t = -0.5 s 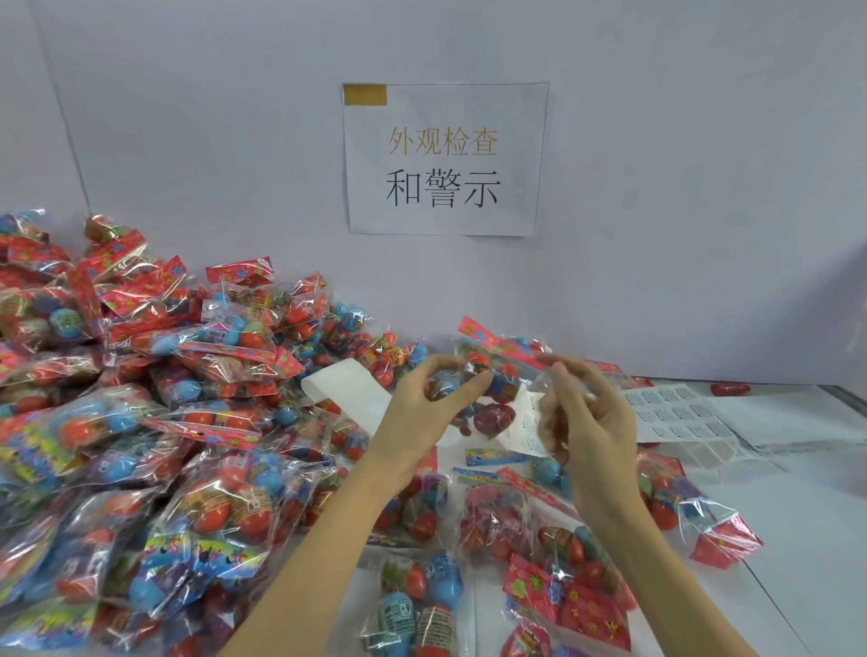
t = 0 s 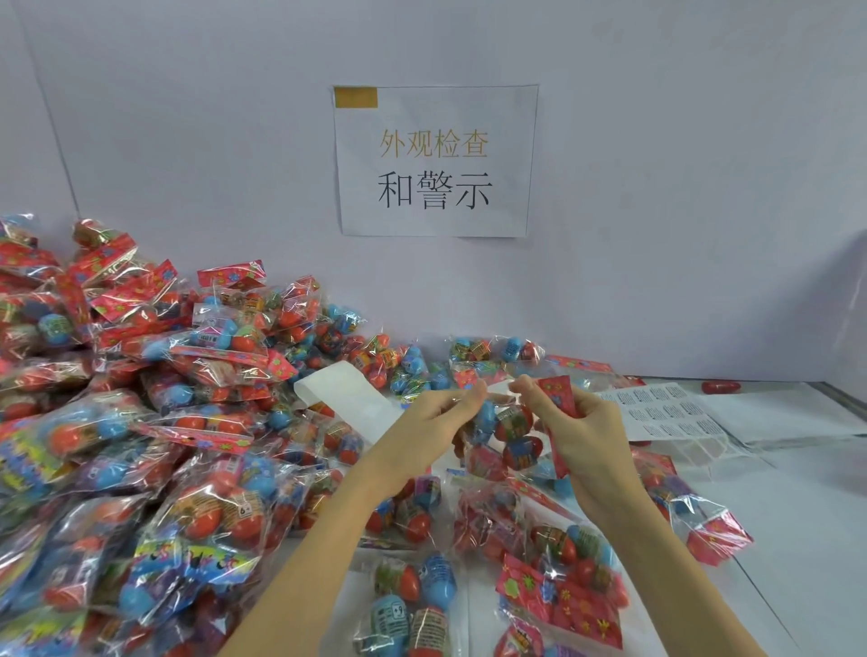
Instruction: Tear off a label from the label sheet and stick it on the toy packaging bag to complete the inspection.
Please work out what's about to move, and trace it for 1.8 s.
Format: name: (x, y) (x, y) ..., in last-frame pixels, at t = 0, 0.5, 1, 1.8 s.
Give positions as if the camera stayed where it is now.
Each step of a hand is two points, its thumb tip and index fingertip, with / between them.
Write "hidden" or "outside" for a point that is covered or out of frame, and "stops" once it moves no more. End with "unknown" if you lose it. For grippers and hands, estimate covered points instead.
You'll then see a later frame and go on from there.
clear bag of toy eggs with red header: (508, 413) (494, 384) (471, 373) (483, 371)
left hand: (488, 376)/(465, 438) (454, 379)/(479, 375) (449, 372)/(455, 372) (461, 366)/(463, 364)
right hand: (523, 376)/(512, 388) (525, 379)/(519, 384) (499, 394)/(505, 387) (505, 390)/(494, 385)

